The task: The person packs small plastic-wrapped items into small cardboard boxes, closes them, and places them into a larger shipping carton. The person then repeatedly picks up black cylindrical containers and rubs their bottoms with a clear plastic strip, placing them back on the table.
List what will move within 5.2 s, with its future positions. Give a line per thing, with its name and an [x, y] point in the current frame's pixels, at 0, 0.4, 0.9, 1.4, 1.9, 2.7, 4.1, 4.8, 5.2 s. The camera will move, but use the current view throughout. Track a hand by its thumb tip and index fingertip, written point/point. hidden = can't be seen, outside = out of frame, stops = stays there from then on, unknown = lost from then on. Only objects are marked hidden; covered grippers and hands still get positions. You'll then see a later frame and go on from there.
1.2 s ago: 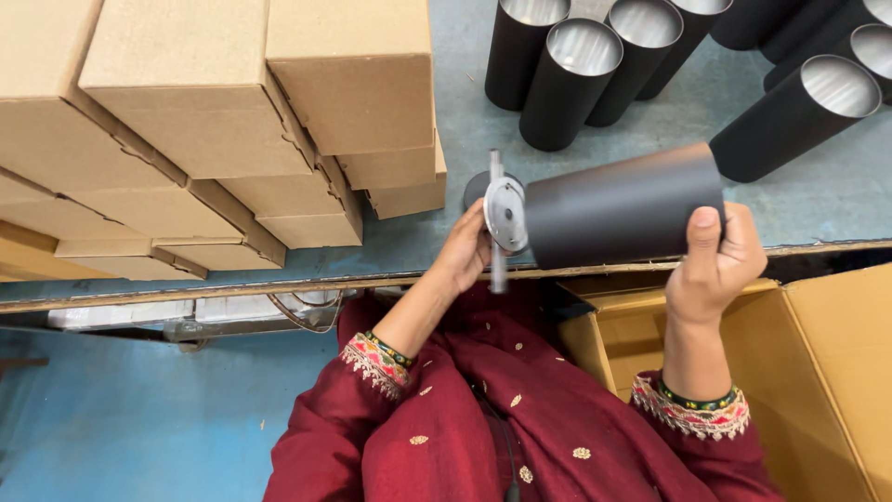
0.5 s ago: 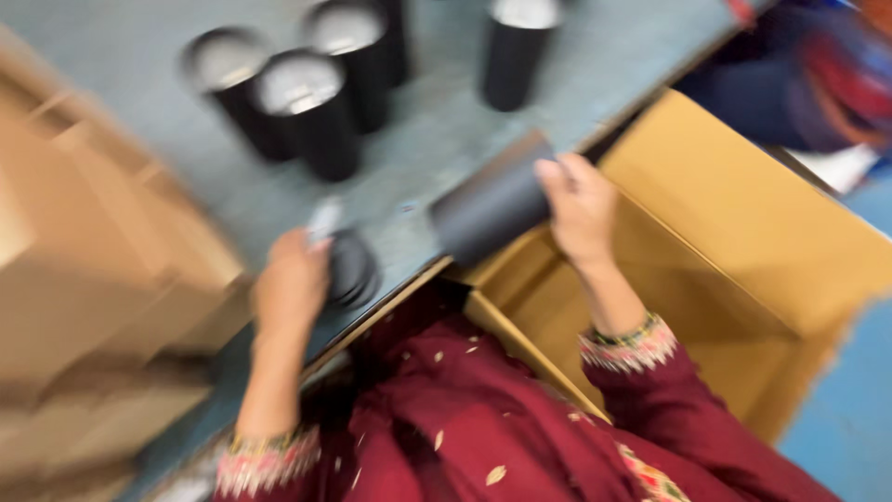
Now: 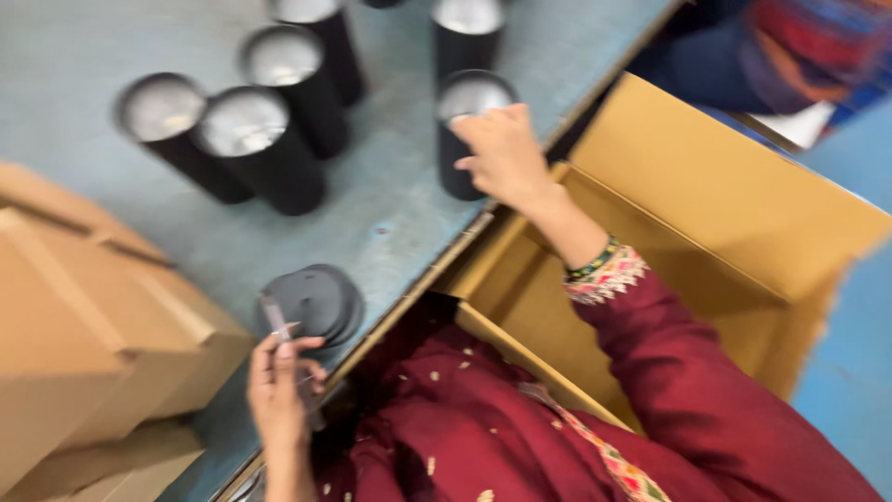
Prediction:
black cylindrical container: [471, 135] [440, 74] [392, 3] [402, 7] stops
black cylindrical container: [325, 45] [325, 45] [325, 45] [381, 61] [437, 206] [427, 229] [433, 250] [414, 263] [412, 251]
clear plastic strip: [291, 360] [302, 355] [315, 341] [311, 330] [340, 269] [364, 276] [374, 310] [357, 284] [355, 310]
black round end cap: hidden hidden hidden hidden [417, 191] [398, 239] [405, 264] [376, 287] [375, 270]
left hand: [285, 344]/[290, 329] [295, 344]/[299, 326] [316, 333]/[310, 317] [314, 329]/[312, 311] [350, 285]/[332, 259] [369, 268]/[335, 252] [368, 331]/[363, 294] [360, 308]/[329, 290] [365, 332]/[342, 299]
right hand: [460, 164]/[455, 128] [434, 91]/[434, 62] outside [380, 54]/[410, 48] [494, 167]/[466, 166] [483, 183]/[467, 177] [483, 196]/[462, 192] [462, 206]/[442, 202] [467, 199]/[449, 193]

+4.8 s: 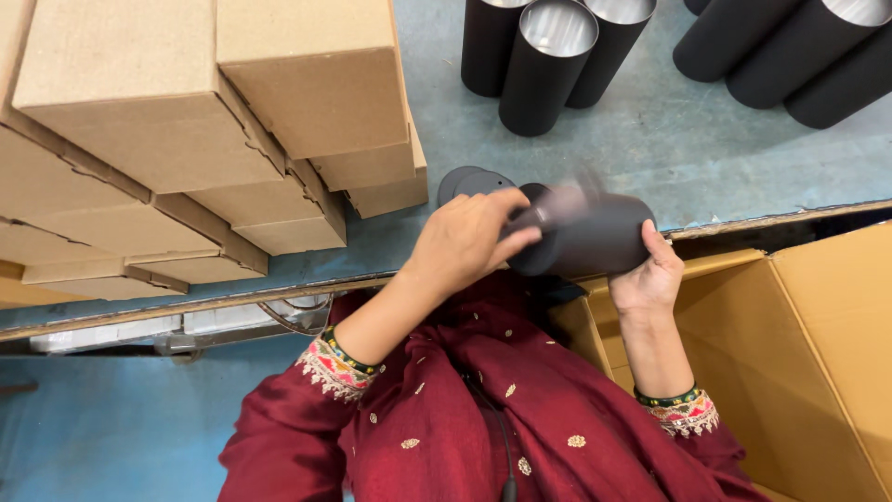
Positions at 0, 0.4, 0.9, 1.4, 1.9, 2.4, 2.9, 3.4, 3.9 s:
black cylindrical container: [588, 234] [596, 224] [596, 229] [589, 221] [595, 183] [649, 209] [711, 171] [719, 81] [739, 27]
clear plastic strip: [546, 212] [532, 230] [526, 250] [534, 247] [477, 203] [503, 162] [478, 208] [414, 228] [433, 235]
black round end cap: [531, 233] [543, 218] [538, 229] [533, 217] [482, 202] [502, 199] [497, 189] stops
left hand: [533, 233]/[521, 200] [523, 253]/[531, 213] [521, 225]/[519, 199] [526, 250]/[519, 216] [469, 190]/[487, 193] [508, 163]/[489, 159] [472, 206]/[476, 201] [412, 217]/[426, 211] [434, 224]/[438, 219]
right hand: [651, 222]/[633, 208] [662, 220]/[646, 204] [661, 219]/[647, 205] [656, 214]/[642, 200] [647, 184]/[641, 184] [698, 206]/[696, 198] [699, 182]/[726, 174] [696, 77]/[723, 66] [669, 14]/outside

